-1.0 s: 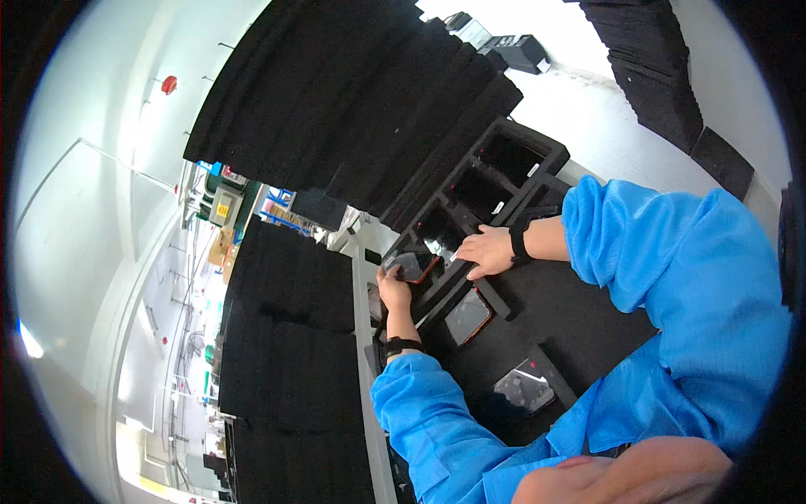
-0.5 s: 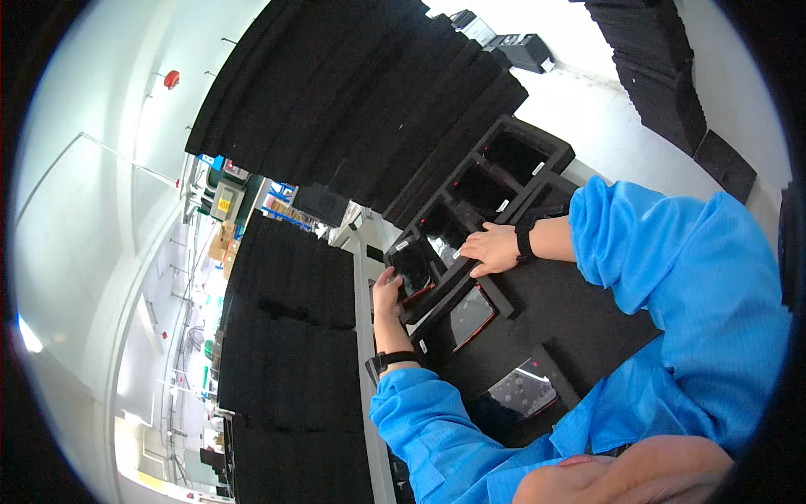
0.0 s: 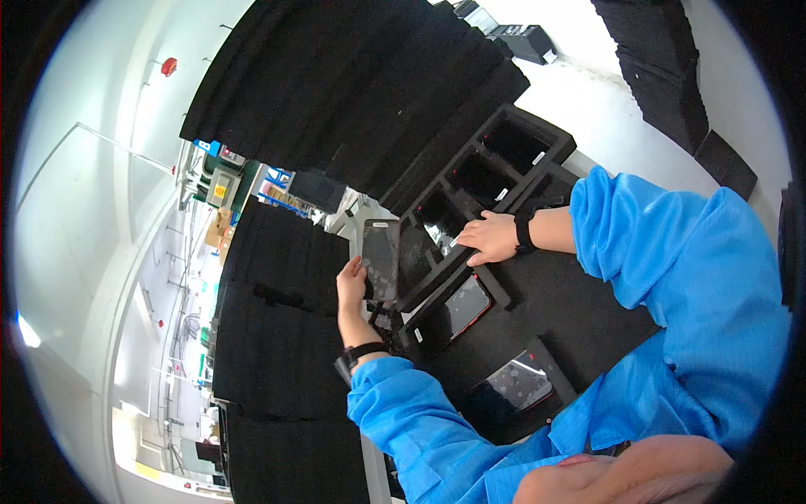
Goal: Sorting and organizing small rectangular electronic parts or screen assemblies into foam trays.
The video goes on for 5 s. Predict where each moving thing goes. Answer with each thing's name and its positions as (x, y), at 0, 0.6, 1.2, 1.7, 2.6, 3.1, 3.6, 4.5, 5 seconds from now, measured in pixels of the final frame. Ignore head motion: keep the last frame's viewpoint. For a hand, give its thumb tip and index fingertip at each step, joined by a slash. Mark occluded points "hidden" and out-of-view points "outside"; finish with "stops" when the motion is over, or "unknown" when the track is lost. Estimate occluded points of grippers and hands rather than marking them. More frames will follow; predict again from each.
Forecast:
phone screen assembly with orange edge: (380, 258) (408, 260) (418, 259) (407, 252) (407, 252) (407, 252) (407, 252) hidden hidden
phone screen assembly with orange edge: (453, 314) (453, 314) (453, 314) (453, 314) (453, 314) (453, 314) (453, 314) (453, 314) (433, 316)
black foam tray with large compartment: (542, 321) (542, 321) (542, 321) (542, 321) (559, 292) (556, 287) (553, 307) (575, 298) (573, 319)
black foam tray with slots: hidden hidden hidden hidden hidden hidden (211, 94) (470, 176) (470, 176)
left hand: (363, 269)/(359, 255) (393, 243)/(374, 248) (424, 244)/(391, 232) (434, 281)/(414, 270) (579, 367)/(556, 377) (601, 364)/(571, 383) (595, 384)/(566, 393) (617, 343)/(580, 365) (616, 344)/(577, 366)
right hand: (471, 265)/(460, 242) (473, 264)/(463, 241) (474, 263)/(464, 240) (467, 268)/(456, 246) outside unknown

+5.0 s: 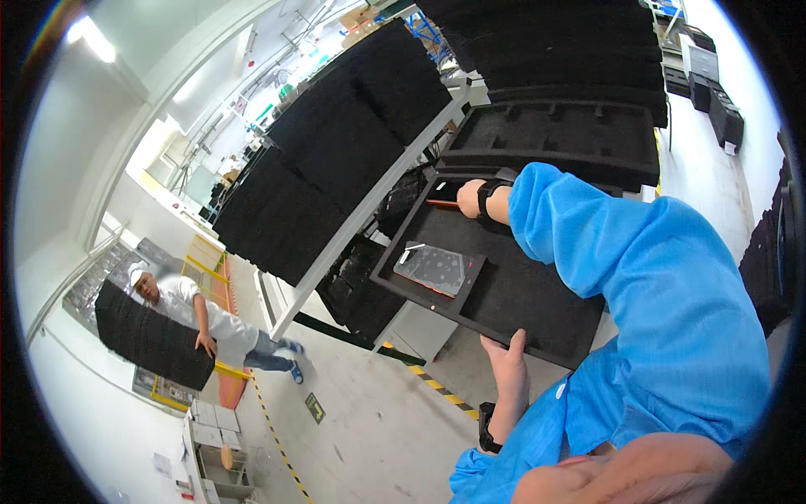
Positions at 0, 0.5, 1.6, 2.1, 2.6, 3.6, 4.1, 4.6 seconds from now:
phone screen assembly with orange edge: (450, 193) (561, 129) (619, 132) (619, 132) (619, 132) (619, 132) (619, 132) hidden
phone screen assembly with orange edge: (432, 268) (432, 268) (432, 268) (421, 283) (422, 264) (552, 150) (552, 150) hidden
black foam tray with large compartment: (501, 265) (511, 258) (525, 245) (511, 250) (513, 245) (520, 242) (522, 249) (600, 78)
left hand: (521, 331)/(490, 316) (509, 330)/(482, 316) (506, 335)/(479, 321) (526, 331)/(494, 322) (528, 324)/(497, 311) (512, 333)/(485, 320) (492, 339)/(470, 325) (560, 286)/(494, 260)
right hand: (462, 208)/(466, 199) (578, 110)/(566, 106) (578, 172)/(562, 161) (431, 288)/(441, 275) (437, 250)/(442, 243) (534, 129)/(528, 119) (550, 166)/(538, 150) (653, 235)/(612, 198)

